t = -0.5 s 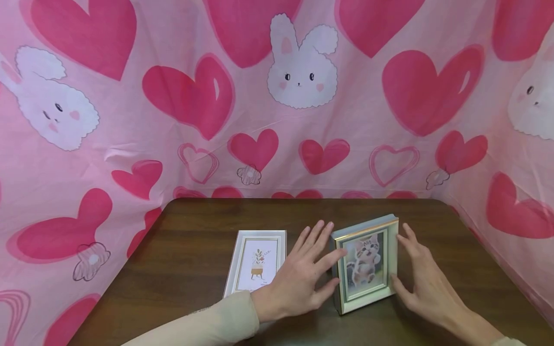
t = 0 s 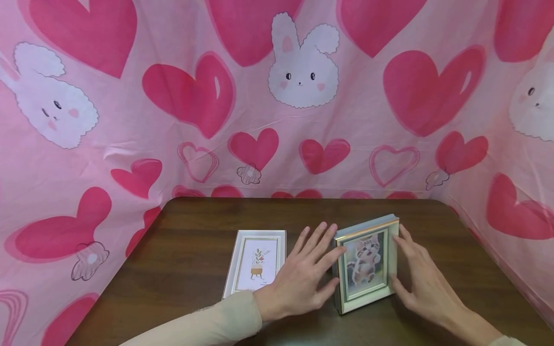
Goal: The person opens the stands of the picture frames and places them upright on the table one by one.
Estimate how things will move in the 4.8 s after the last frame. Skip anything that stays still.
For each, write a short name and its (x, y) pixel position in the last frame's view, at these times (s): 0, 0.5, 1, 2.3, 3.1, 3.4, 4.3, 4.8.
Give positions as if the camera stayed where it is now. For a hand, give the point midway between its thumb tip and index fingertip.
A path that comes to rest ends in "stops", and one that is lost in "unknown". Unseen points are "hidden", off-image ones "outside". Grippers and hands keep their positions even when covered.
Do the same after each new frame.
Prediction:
pale green picture frame with kitten photo: (365, 263) (366, 263) (366, 262) (369, 252) (371, 250) stops
left hand: (344, 268) (345, 268) (346, 263) (347, 247) (347, 241) (347, 238) (349, 235) (336, 224)
right hand: (397, 259) (396, 259) (397, 259) (400, 256) (400, 256) (400, 256) (402, 253) (411, 249)

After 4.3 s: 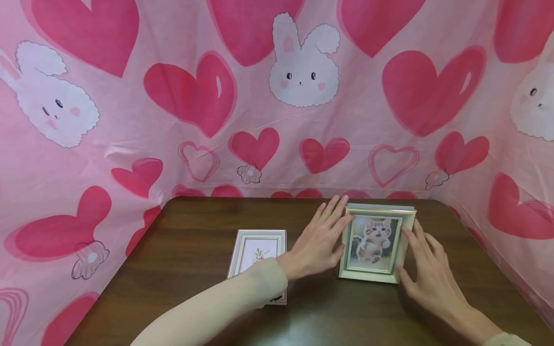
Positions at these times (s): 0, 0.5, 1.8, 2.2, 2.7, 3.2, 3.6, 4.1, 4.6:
left hand: (351, 233) (339, 223) (289, 251) (267, 251) (245, 251) (235, 260) (235, 267) (236, 272) (240, 273)
right hand: (404, 250) (413, 247) (329, 264) (312, 266) (298, 264) (285, 266) (280, 266) (280, 271) (284, 269)

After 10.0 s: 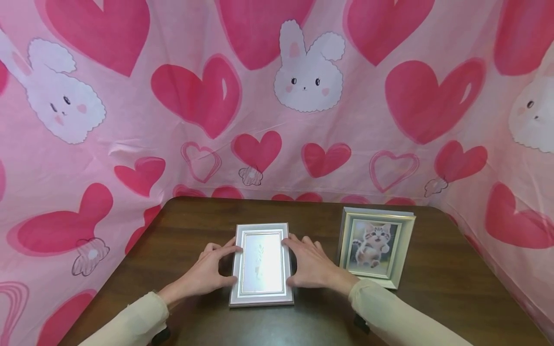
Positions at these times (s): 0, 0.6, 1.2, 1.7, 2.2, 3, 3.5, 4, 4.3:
left hand: (240, 267) (239, 267) (238, 266) (238, 265) (237, 266) (235, 268) (234, 269) (232, 272) (231, 274)

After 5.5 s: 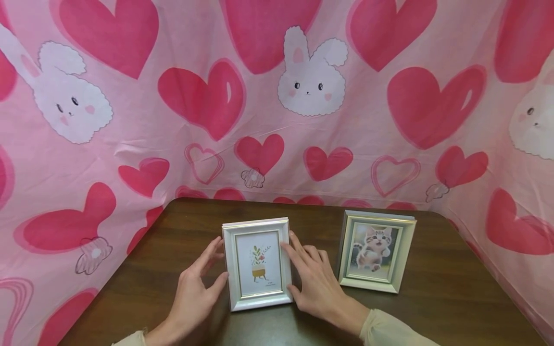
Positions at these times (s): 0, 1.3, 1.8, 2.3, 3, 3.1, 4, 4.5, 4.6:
white picture frame with potted plant print: (259, 264) (257, 267) (257, 268) (258, 268) (257, 271) (257, 271) (259, 274) stops
left hand: (223, 258) (220, 255) (221, 258) (221, 262) (221, 270) (221, 270) (226, 281) (229, 286) (229, 287)

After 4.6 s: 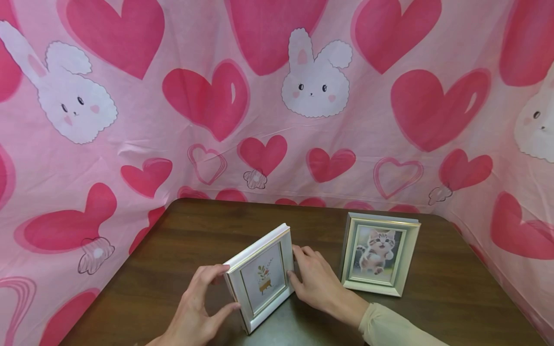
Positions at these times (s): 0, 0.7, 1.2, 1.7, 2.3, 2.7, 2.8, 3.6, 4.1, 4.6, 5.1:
left hand: (232, 289) (242, 299) (249, 303) (252, 306) (246, 274) (265, 290) (265, 290) (268, 284) (259, 274) (260, 271) (260, 264)

